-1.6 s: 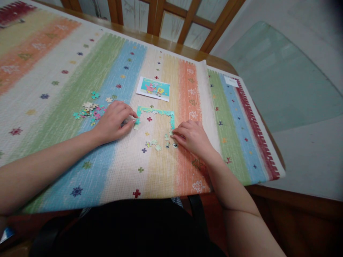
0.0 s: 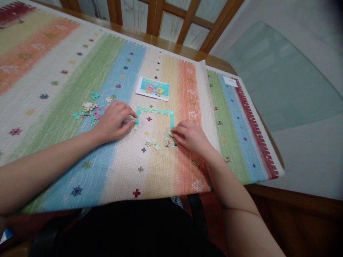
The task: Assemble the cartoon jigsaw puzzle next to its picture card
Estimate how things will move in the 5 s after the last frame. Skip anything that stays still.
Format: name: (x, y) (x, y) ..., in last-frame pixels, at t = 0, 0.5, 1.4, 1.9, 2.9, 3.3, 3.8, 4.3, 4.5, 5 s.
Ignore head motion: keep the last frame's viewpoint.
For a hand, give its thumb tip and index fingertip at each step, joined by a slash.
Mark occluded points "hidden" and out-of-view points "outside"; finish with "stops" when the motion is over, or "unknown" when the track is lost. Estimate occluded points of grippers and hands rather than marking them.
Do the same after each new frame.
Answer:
right hand: (171, 134)/(171, 133) (176, 129)/(174, 131) (175, 132)/(172, 137) (175, 133)/(172, 136) (176, 131)/(175, 132) (176, 129)/(174, 124) (175, 129)/(173, 126) (176, 130)/(172, 130) (176, 130)/(171, 131) (173, 122)/(171, 115)

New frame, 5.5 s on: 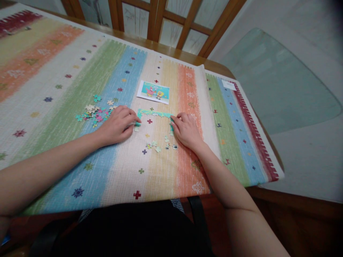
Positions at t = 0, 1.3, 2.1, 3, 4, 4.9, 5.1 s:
pale green corner puzzle piece: (167, 139) (167, 139) (167, 139) (167, 137) (172, 132) stops
right hand: (173, 123)/(170, 118) (183, 126)/(177, 115) (172, 139)/(169, 135) (168, 139)/(166, 135) (173, 130)/(168, 129) (170, 137)/(164, 134) (172, 134)/(168, 130)

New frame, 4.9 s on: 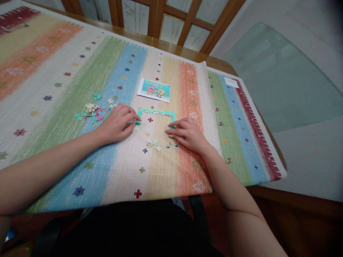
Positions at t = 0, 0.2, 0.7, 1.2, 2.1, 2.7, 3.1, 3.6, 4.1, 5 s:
right hand: (171, 136)/(165, 133) (173, 133)/(168, 129) (172, 133)/(169, 130) (171, 134)/(169, 132) (172, 131)/(169, 131) (194, 117)/(193, 119) (186, 126)/(183, 124) (186, 126)/(184, 125) (185, 126)/(186, 125) (186, 127)/(189, 126)

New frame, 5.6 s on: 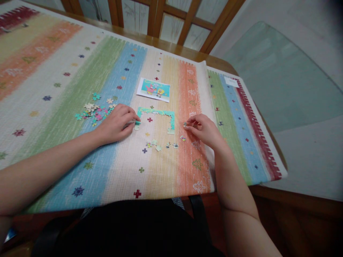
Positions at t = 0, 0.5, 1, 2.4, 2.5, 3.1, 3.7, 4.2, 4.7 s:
puzzle piece with dark blue spot: (176, 145) (175, 146) (174, 145) (166, 132) stops
right hand: (186, 126)/(187, 126) (179, 146)/(177, 145) (177, 146)/(177, 146) (171, 132)/(167, 132) (171, 131)/(167, 131) (173, 130)/(167, 130) (171, 132)/(166, 131) (172, 135)/(166, 135) (170, 135)/(166, 135)

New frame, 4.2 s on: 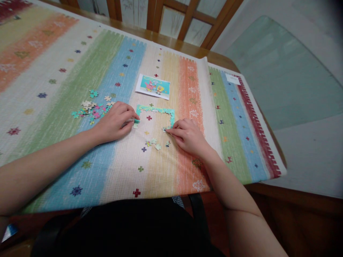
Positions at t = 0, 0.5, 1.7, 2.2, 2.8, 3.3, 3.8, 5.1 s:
right hand: (172, 133)/(165, 133) (170, 133)/(166, 133) (168, 145)/(167, 143) (171, 146)/(171, 143) (175, 143)/(172, 146) (173, 142)/(170, 143) (167, 132)/(164, 130) (170, 126)/(167, 126)

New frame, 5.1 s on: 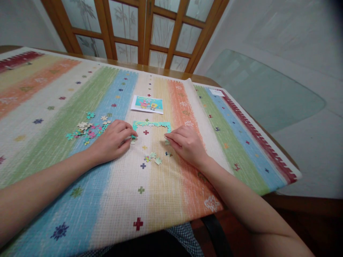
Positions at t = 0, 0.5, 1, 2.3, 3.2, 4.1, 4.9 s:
puzzle piece with dark blue spot: (166, 138) (150, 152) (147, 157) stops
light green edge puzzle piece: (158, 161) (158, 161) (158, 161) (163, 142) stops
right hand: (167, 138)/(164, 139) (156, 154)/(150, 152) (189, 128)/(184, 129) (164, 142)/(164, 144) (168, 146)/(164, 145) (179, 137)/(171, 138) (177, 140)/(173, 144)

